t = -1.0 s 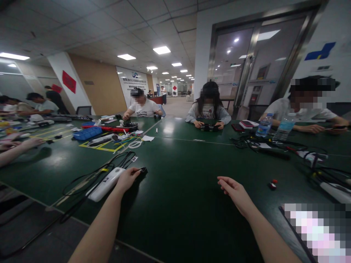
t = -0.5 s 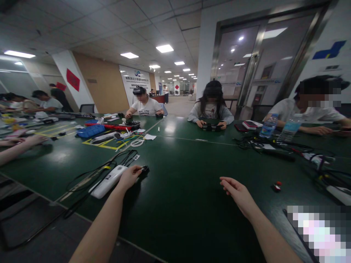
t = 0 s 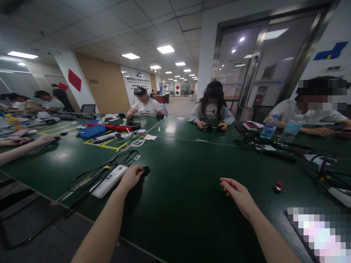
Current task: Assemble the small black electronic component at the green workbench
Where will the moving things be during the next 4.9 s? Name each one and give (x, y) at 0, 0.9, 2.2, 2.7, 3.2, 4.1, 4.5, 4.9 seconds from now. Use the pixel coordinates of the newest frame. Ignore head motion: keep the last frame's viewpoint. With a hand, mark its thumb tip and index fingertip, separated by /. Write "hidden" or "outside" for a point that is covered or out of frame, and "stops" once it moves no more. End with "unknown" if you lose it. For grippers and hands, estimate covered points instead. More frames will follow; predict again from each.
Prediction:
small black electronic component: (146, 170) (145, 171) (146, 171) (145, 171) (162, 171) (213, 190) (212, 191) (210, 189)
left hand: (142, 172)/(143, 171) (142, 174)/(142, 169) (142, 174)/(143, 169) (140, 176)/(143, 169) (160, 176)/(164, 171) (202, 193)/(213, 190) (202, 194)/(212, 191) (201, 193)/(211, 187)
right hand: (224, 183)/(220, 180) (224, 183)/(220, 180) (225, 183)/(220, 180) (224, 184)/(220, 180) (225, 184)/(220, 180) (215, 196)/(212, 187) (213, 196)/(211, 189) (213, 192)/(212, 189)

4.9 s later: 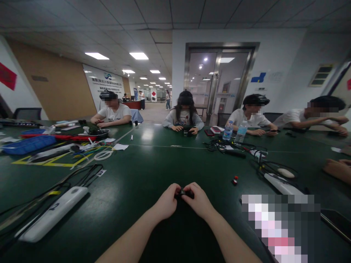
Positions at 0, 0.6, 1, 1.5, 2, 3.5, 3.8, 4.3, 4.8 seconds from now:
small black electronic component: (182, 194) (183, 192) (183, 193) (185, 191) (183, 193) (119, 187) stops
small metal ring: (183, 191) (200, 177) (200, 178) (189, 184) (183, 187) hidden hidden hidden hidden
left hand: (174, 200)/(182, 192) (173, 200)/(181, 190) (173, 199)/(182, 190) (179, 189)/(182, 188) (182, 191)/(184, 188) (114, 188)/(115, 188) stops
right hand: (184, 196)/(183, 194) (202, 177)/(200, 176) (203, 177)/(201, 176) (191, 186)/(190, 182) (185, 193)/(183, 186) (191, 187)/(189, 183) stops

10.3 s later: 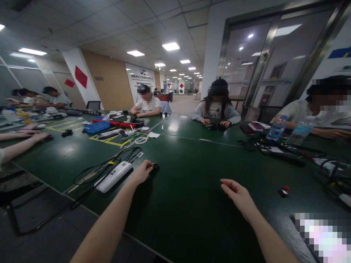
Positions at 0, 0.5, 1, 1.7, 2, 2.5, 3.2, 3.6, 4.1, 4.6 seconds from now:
small black electronic component: (155, 167) (155, 168) (156, 169) (198, 178) (216, 186) (216, 188) (217, 183) (216, 185) stops
small metal ring: hidden hidden hidden hidden hidden hidden (221, 180) (241, 175) (237, 177) (228, 179)
left hand: (152, 168)/(151, 166) (153, 169)/(153, 166) (154, 172)/(153, 168) (190, 182)/(196, 171) (206, 191)/(214, 180) (205, 191)/(214, 181) (205, 192)/(213, 180) (206, 191)/(213, 180) (209, 189)/(213, 180) (209, 189)/(213, 176)
right hand: (224, 186)/(221, 181) (224, 185)/(221, 181) (224, 186)/(221, 181) (229, 185)/(225, 178) (224, 191)/(219, 182) (218, 194)/(214, 187) (223, 185)/(220, 181) (245, 178)/(244, 173) (241, 179)/(239, 173) (231, 181)/(228, 175)

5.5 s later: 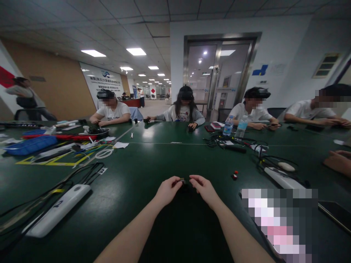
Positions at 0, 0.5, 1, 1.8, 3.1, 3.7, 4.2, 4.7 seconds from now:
small black electronic component: (185, 184) (124, 181) (120, 183) stops
left hand: (181, 182)/(183, 183) (120, 179)/(121, 179) (116, 181)/(117, 181) (116, 184)/(117, 185) (118, 183)/(116, 185) (118, 184)/(117, 184) (115, 181)/(114, 182) (117, 184)/(118, 180)

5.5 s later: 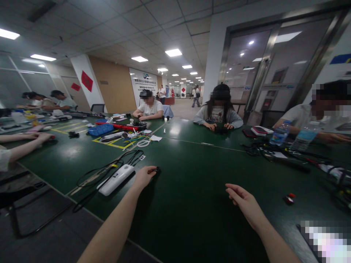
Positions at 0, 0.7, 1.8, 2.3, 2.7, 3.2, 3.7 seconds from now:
small black electronic component: (157, 170) (158, 171) (170, 171) (225, 197) (223, 197) (222, 196) (222, 194)
left hand: (155, 172)/(156, 168) (155, 171)/(157, 169) (168, 175)/(170, 170) (219, 201)/(226, 197) (213, 202)/(221, 192) (211, 200)/(219, 189) (212, 200)/(218, 189)
right hand: (229, 189)/(226, 186) (230, 190)/(226, 186) (229, 190)/(225, 186) (231, 195)/(225, 186) (226, 205)/(222, 193) (224, 202)/(221, 196) (253, 183)/(251, 179)

